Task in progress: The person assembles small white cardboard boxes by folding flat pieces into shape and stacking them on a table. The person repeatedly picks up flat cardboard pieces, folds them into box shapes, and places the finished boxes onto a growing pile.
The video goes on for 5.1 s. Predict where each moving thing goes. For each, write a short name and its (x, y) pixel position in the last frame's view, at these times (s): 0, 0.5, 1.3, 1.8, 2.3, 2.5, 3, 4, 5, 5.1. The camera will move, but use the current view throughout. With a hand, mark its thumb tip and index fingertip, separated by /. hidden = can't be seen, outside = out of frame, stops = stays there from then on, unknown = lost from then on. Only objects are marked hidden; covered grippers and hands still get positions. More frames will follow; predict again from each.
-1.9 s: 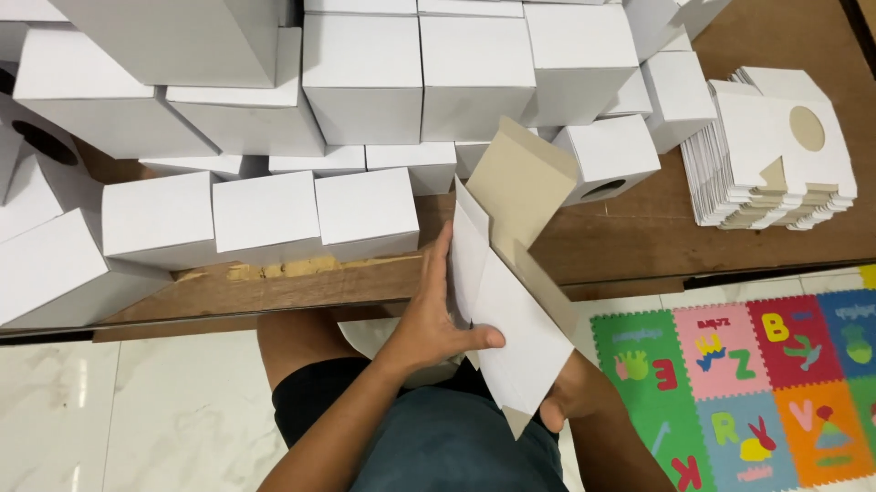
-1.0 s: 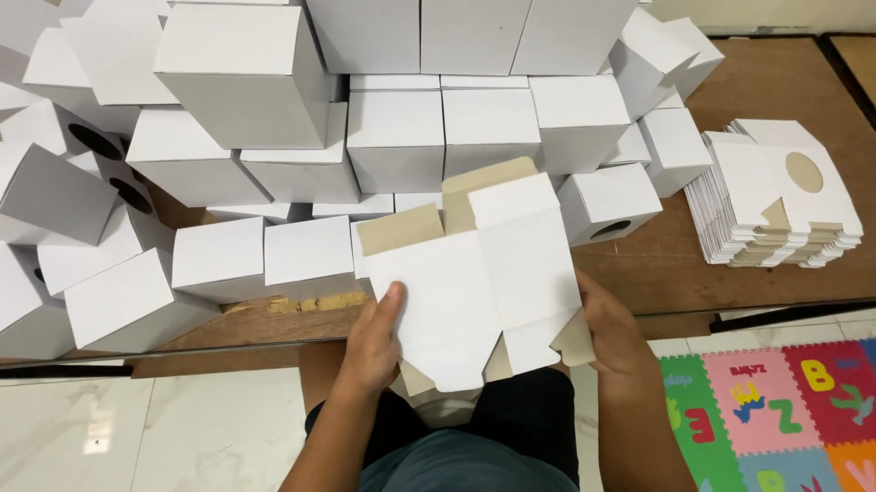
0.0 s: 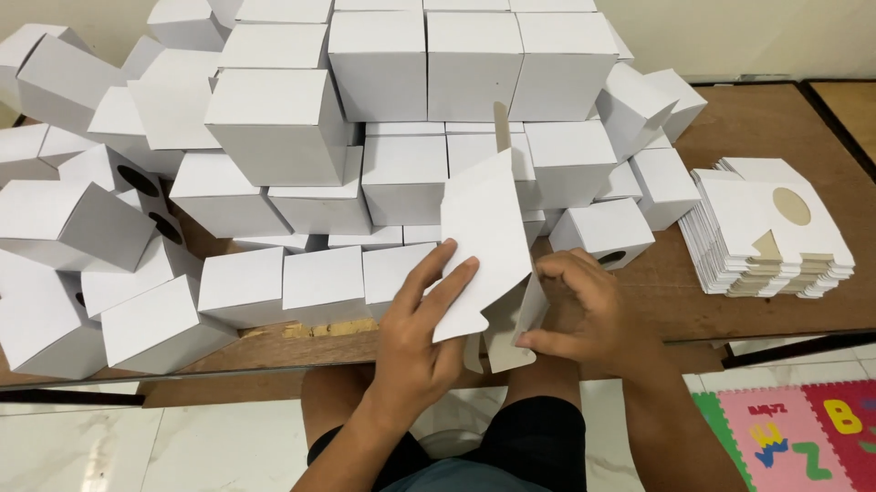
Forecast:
white cardboard box with round window: (486, 253) (537, 294) (524, 299) (522, 300) (517, 300) (523, 292) (535, 277) (546, 278) (538, 299) (540, 297)
left hand: (454, 308)/(469, 262) (476, 379)/(488, 287) (494, 298)/(503, 280) (492, 290)/(500, 278) (492, 289)/(506, 282) (496, 284)/(506, 278) (511, 266)/(515, 280) (516, 275)/(516, 286) (526, 294)/(521, 315) (524, 298)/(520, 317)
right hand: (515, 343)/(524, 275) (551, 335)/(573, 307) (596, 291)/(563, 239) (624, 289)/(553, 252) (535, 308)/(539, 252) (558, 283)/(561, 235) (531, 311)/(539, 303) (528, 345)/(552, 295) (557, 315)/(583, 309) (560, 315)/(588, 300)

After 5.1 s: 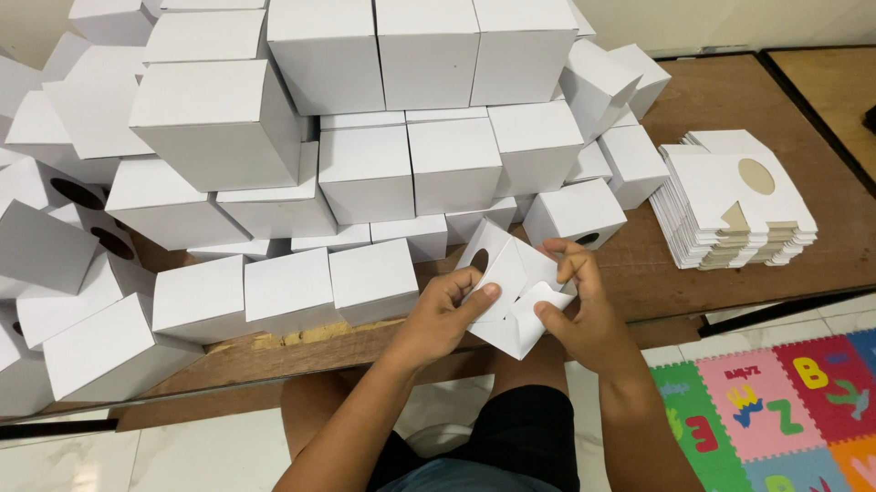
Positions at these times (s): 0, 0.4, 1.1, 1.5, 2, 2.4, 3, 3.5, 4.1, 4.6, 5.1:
white cardboard box with round window: (513, 287) (512, 291) (516, 271) (522, 294) (514, 276) (501, 277) (493, 276) (495, 282) (493, 282) stops
left hand: (497, 290)/(495, 309) (495, 299)/(493, 318) (501, 342)/(488, 340) (483, 348)/(468, 281) (496, 279)/(480, 261) (480, 268)/(472, 246) (470, 283)/(455, 255) (470, 281)/(463, 251) (475, 288)/(465, 253) (468, 294)/(464, 253) (455, 276)/(466, 252)
right hand: (535, 304)/(562, 286) (520, 320)/(547, 266) (593, 294)/(569, 250) (528, 330)/(605, 251) (535, 307)/(558, 261) (533, 296)/(528, 288) (533, 327)/(526, 301) (531, 273)/(511, 250) (502, 311)/(482, 277) (498, 314)/(482, 285) (489, 319)/(475, 289)

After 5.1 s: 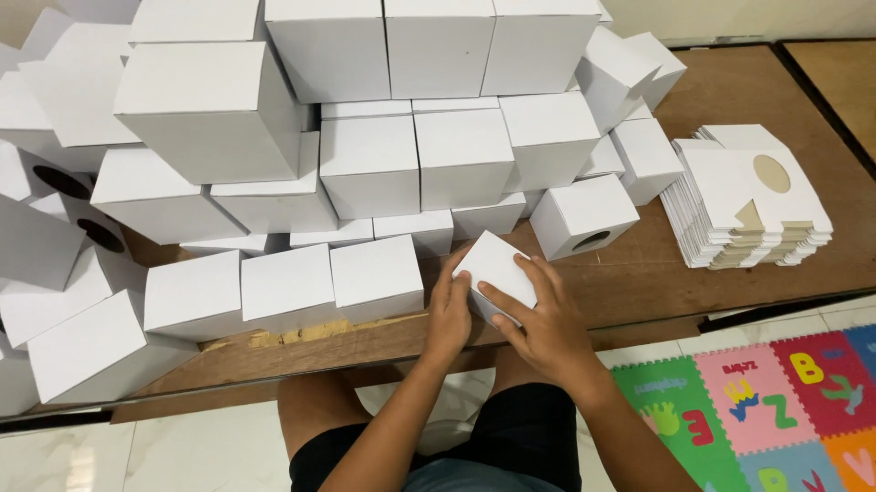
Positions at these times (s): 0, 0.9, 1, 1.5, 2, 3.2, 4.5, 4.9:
white cardboard box with round window: (495, 276) (664, 123) (654, 130) (630, 128) stops
white cardboard box with round window: (751, 180) (751, 180) (751, 180) (751, 180) (751, 180) (712, 237) (479, 303) (501, 283)
left hand: (461, 274)/(472, 248) (494, 301)/(489, 283) (491, 301)/(486, 283) (497, 302)/(495, 289) (625, 285)/(623, 271) (718, 248)/(703, 247) (454, 408)/(420, 286) (437, 306)/(398, 230)
right hand: (495, 318)/(481, 287) (646, 158)/(721, 104) (638, 162)/(706, 106) (592, 183)/(690, 126) (642, 178)/(719, 133) (720, 307)/(722, 286) (479, 402)/(510, 310) (531, 316)/(538, 281)

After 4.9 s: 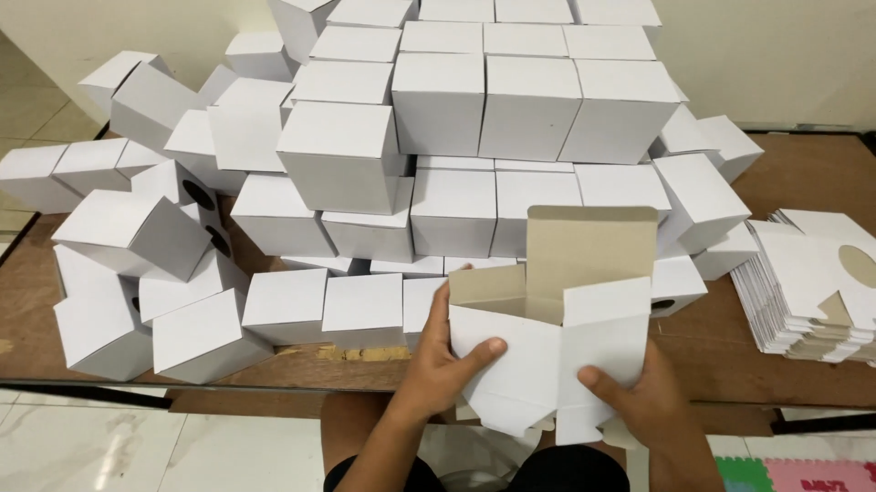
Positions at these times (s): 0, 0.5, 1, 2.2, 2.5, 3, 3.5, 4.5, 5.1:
white cardboard box with round window: (554, 335) (540, 314) (603, 313) (601, 382) (594, 355) (576, 346) (588, 341) (594, 339) (578, 344)
left hand: (500, 342)/(469, 269) (477, 294)/(485, 272) (529, 299)/(504, 271) (588, 375)/(582, 353) (562, 336)/(570, 331) (565, 335)/(569, 345) (563, 325)/(563, 338) (561, 320)/(565, 333) (575, 337)/(576, 358)
right hand: (584, 371)/(592, 338) (606, 330)/(595, 296) (640, 410)/(636, 344) (577, 372)/(590, 360) (662, 323)/(633, 278) (611, 364)/(610, 310) (666, 363)/(679, 325) (618, 404)/(657, 353) (602, 369)/(620, 363)

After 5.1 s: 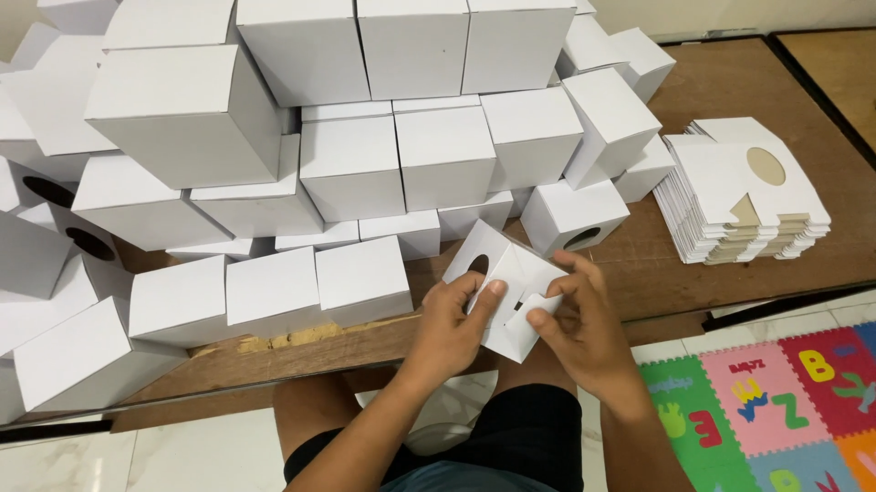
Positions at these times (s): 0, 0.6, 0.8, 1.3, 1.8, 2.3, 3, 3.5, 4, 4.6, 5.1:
white cardboard box with round window: (504, 290) (506, 292) (507, 296) (506, 298) (532, 308) (505, 269) (508, 275) (506, 279) (503, 275) stops
left hand: (500, 283)/(504, 304) (493, 293)/(494, 318) (496, 301)/(495, 323) (498, 325)/(493, 335) (487, 368)/(494, 358) (475, 269)/(456, 245) (482, 263)/(463, 228) (477, 267)/(472, 234) (471, 285)/(462, 244) (474, 291)/(468, 247) (465, 276)/(468, 246)
right hand: (531, 311)/(549, 302) (527, 318)/(560, 289) (515, 324)/(553, 281) (519, 326)/(555, 273) (568, 326)/(553, 277) (494, 325)/(541, 264) (590, 264)/(576, 263) (523, 288)/(535, 271) (515, 287)/(500, 259) (518, 295)/(499, 269) (509, 311)/(490, 277)

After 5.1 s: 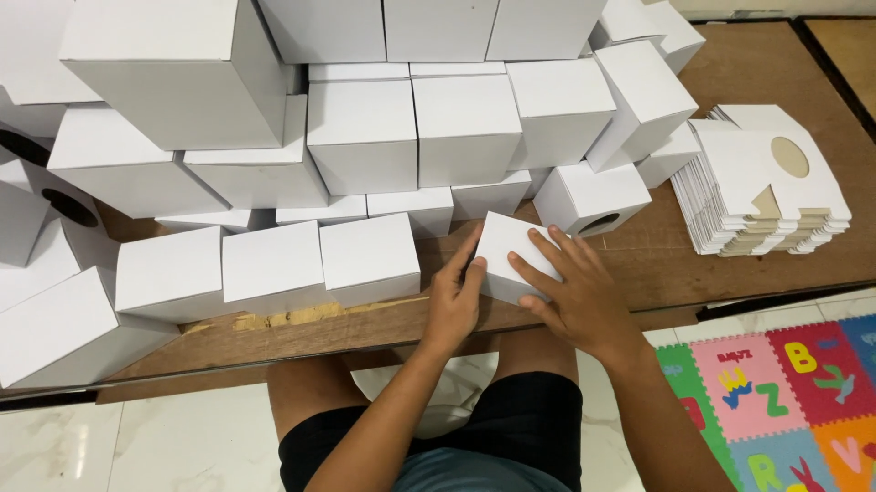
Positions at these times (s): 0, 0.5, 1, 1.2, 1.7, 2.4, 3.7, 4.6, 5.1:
white cardboard box with round window: (517, 257) (520, 264) (565, 221) (475, 119) (326, 46) (312, 45) stops
white cardboard box with round window: (768, 164) (768, 164) (768, 164) (768, 164) (768, 164) (768, 164) (679, 242) (465, 276) (445, 285)
left hand: (479, 259)/(482, 227) (477, 261)/(479, 231) (459, 281)/(474, 255) (491, 309)/(499, 296) (404, 277)/(389, 246) (517, 321)/(514, 299) (620, 278)/(567, 219) (407, 324)/(425, 284) (365, 308)/(401, 292)
right hand: (521, 297)/(503, 260) (521, 305)/(559, 235) (566, 284)/(658, 182) (488, 183)/(576, 52) (353, 90)/(396, 2) (656, 224)/(684, 195) (744, 355)/(717, 352) (493, 337)/(532, 265) (489, 305)/(512, 253)

